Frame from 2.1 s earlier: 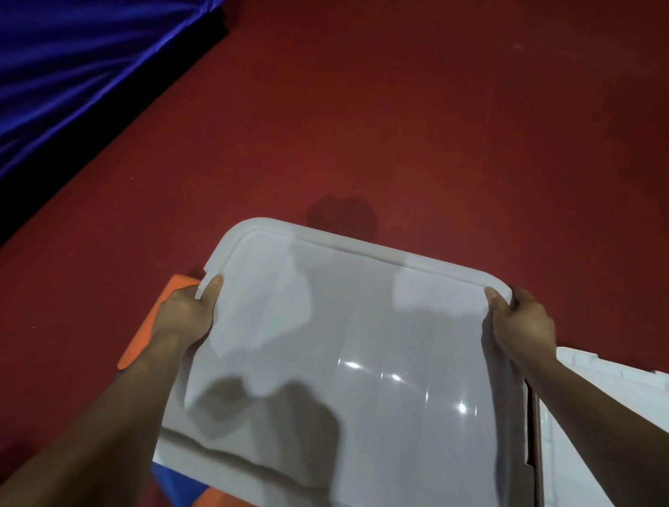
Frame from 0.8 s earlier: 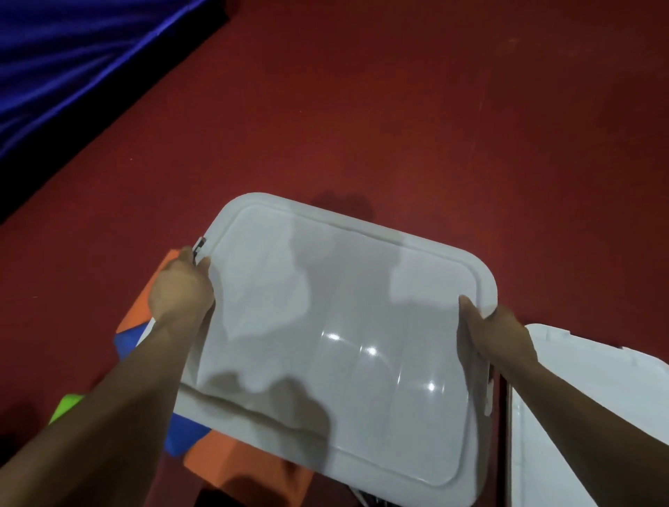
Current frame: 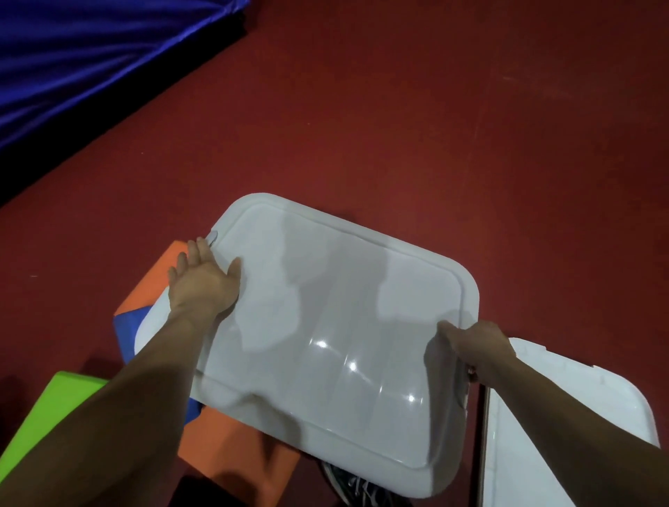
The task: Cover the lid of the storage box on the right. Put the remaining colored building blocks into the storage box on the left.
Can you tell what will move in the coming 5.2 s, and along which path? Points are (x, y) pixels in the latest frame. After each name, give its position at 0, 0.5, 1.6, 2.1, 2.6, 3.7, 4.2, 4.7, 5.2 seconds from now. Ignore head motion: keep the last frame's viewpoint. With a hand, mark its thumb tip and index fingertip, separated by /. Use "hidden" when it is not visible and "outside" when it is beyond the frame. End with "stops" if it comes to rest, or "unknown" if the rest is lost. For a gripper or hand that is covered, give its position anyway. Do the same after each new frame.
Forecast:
white storage box lid: (324, 340) (272, 279) stops
green foam block: (50, 416) (50, 416) (50, 416) (50, 416) (50, 416) outside hidden hidden outside
blue foam block: (134, 340) (134, 340) (134, 340) (142, 368) (165, 355) outside outside outside outside
left hand: (236, 258)/(197, 241) (185, 351)/(144, 304) outside (49, 475)/outside (71, 494)/(4, 457) outside unknown
right hand: (442, 321)/(461, 346) (363, 336)/(401, 316) outside (66, 360)/(90, 322) (90, 346)/(120, 304) outside unknown

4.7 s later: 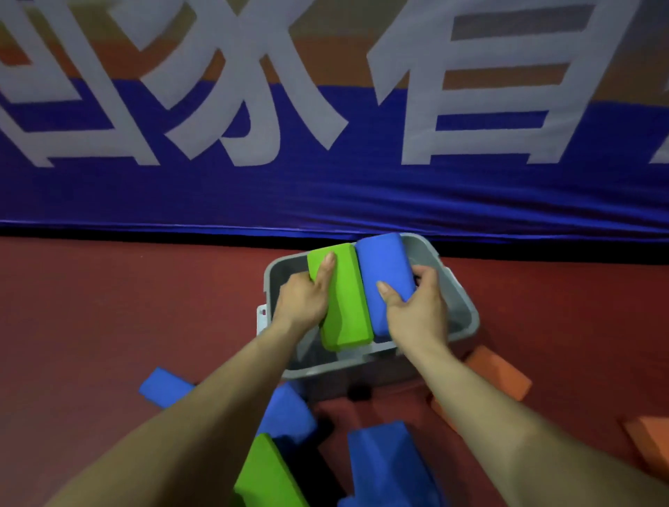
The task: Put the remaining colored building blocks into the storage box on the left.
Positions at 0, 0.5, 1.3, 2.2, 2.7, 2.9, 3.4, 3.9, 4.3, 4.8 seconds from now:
green foam block: (341, 296) (300, 337) (331, 380) stops
blue foam block: (385, 280) (331, 323) (350, 379) stops
orange foam block: (493, 378) (493, 378) (493, 378) (493, 378) (493, 378) (493, 378) (493, 378) (540, 432) (575, 454) outside
orange foam block: (650, 441) (650, 441) (650, 441) (650, 441) (650, 441) (650, 441) (650, 441) outside (612, 475) (592, 497)
left hand: (330, 254)/(326, 300) (294, 307)/(279, 324) (337, 399)/(331, 377) (490, 437)/(471, 402) (633, 457)/(603, 415) outside/(638, 435) (528, 451)/(515, 418) (547, 457)/(491, 461) (572, 460)/(525, 473) (594, 448)/(538, 465)
right hand: (381, 285)/(404, 275) (324, 321)/(339, 317) (364, 389)/(372, 371) (504, 435)/(503, 407) (631, 447)/(621, 408) (667, 457)/(663, 428) (648, 457)/outside outside outside/(655, 493) outside

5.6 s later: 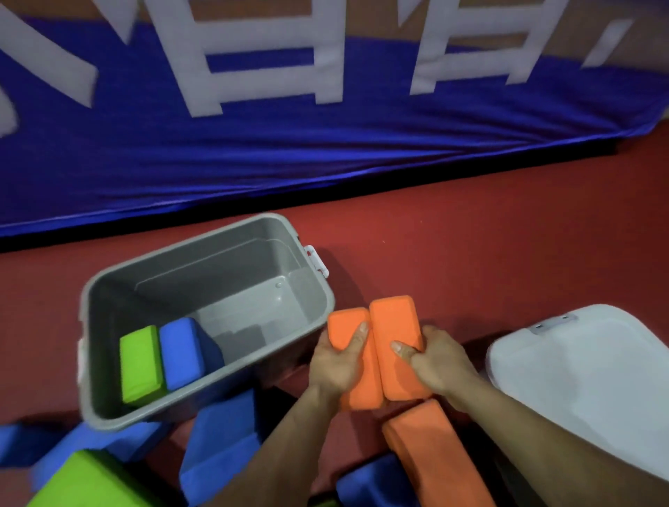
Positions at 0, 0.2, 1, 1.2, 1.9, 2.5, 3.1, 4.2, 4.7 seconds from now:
orange foam block: (355, 358) (321, 342) (60, 270) (76, 271) (96, 293) (143, 303) (136, 308) stops
orange foam block: (399, 347) (381, 314) (132, 251) (142, 256) (145, 278) (175, 298) stops
left hand: (367, 326)/(356, 329) (325, 300)/(322, 304) (74, 240)/(78, 246) (88, 246)/(85, 248) (93, 266)/(99, 277) (141, 294)/(130, 286) (158, 328)/(145, 307) (283, 482)/(246, 419) (253, 486)/(232, 420)
right hand: (390, 343)/(409, 342) (370, 310)/(398, 300) (114, 247)/(139, 227) (127, 252)/(145, 236) (129, 274)/(143, 267) (169, 298)/(195, 278) (169, 337)/(182, 302) (298, 500)/(315, 417) (274, 465)/(294, 423)

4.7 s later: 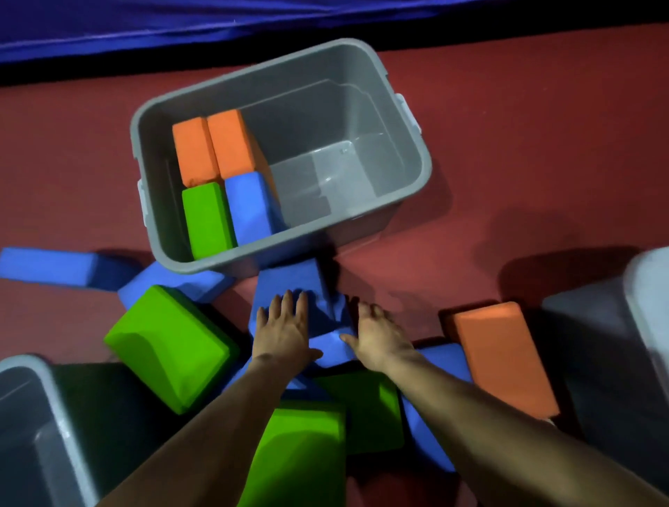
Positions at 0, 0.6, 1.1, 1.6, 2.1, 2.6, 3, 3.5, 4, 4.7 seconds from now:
blue foam block: (293, 295) (290, 294) (323, 297) (343, 388) (273, 148) (275, 162) (278, 193) stops
blue foam block: (332, 343) (329, 348) (398, 336) (494, 419) (387, 113) (323, 138) (313, 178) (319, 178) stops
left hand: (321, 347)/(301, 285) (310, 338)/(305, 282) (345, 340)/(292, 296) (365, 401)/(298, 372) (239, 62)/(237, 144) (266, 132)/(250, 165) (278, 179)/(240, 152) (283, 186)/(256, 155) (387, 248)/(332, 166) (483, 364)/(454, 297)
right hand: (342, 334)/(363, 299) (324, 326)/(349, 322) (364, 339)/(425, 328) (486, 403)/(544, 356) (350, 52)/(419, 68) (309, 121)/(340, 125) (303, 169)/(333, 172) (305, 184)/(349, 165) (404, 241)/(449, 210) (515, 322)/(542, 309)

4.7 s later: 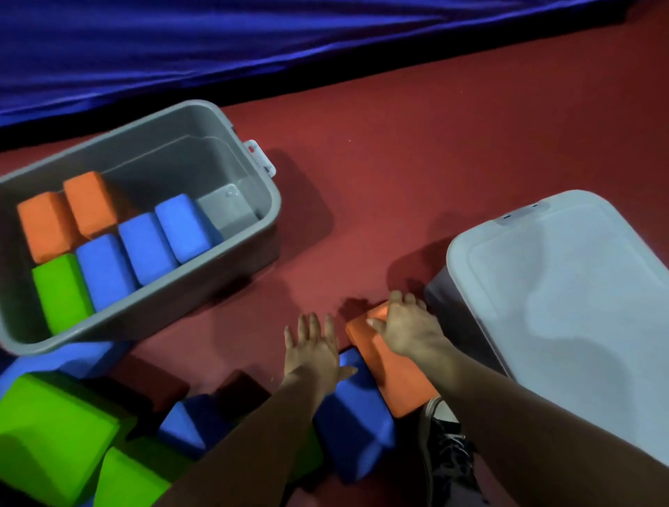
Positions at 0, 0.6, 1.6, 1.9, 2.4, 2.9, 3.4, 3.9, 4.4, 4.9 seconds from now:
orange foam block: (392, 361) (394, 357) (397, 290) (389, 351) hidden hidden (41, 43) (87, 101) (108, 130) (146, 174)
blue foam block: (353, 416) (354, 416) (310, 353) (270, 398) outside outside (22, 103) (63, 136) (84, 159) (127, 190)
left hand: (355, 362)/(323, 308) (356, 381)/(335, 341) (318, 333)/(256, 317) (280, 334)/(206, 355) unknown
right hand: (369, 317)/(393, 300) (368, 328)/(409, 295) (398, 306)/(441, 254) (350, 393)/(459, 336) outside unknown

